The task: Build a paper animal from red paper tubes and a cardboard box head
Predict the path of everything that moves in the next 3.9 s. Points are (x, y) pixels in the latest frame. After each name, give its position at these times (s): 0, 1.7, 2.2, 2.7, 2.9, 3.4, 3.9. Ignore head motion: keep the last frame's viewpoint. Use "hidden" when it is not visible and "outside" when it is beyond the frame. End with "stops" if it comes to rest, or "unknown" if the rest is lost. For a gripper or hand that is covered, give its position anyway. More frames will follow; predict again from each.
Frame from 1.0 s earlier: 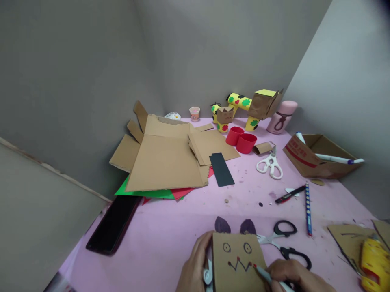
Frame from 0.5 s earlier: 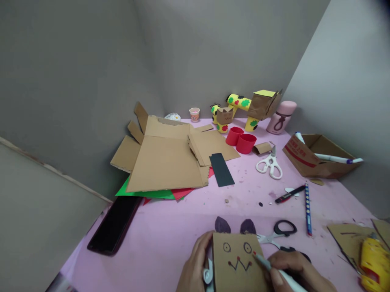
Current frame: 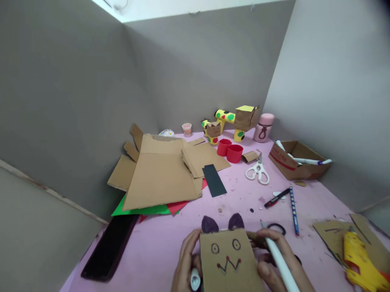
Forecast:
cardboard box head with drawn face and ears: hidden (237, 212) (240, 216) (220, 205) (221, 205) (203, 189) (211, 193)
white marker with pink end: hidden (275, 219) (283, 228) (300, 226) (302, 226) (313, 229) (310, 241)
white marker cap: hidden hidden (212, 221) (200, 214) (200, 215) (182, 200) (192, 206)

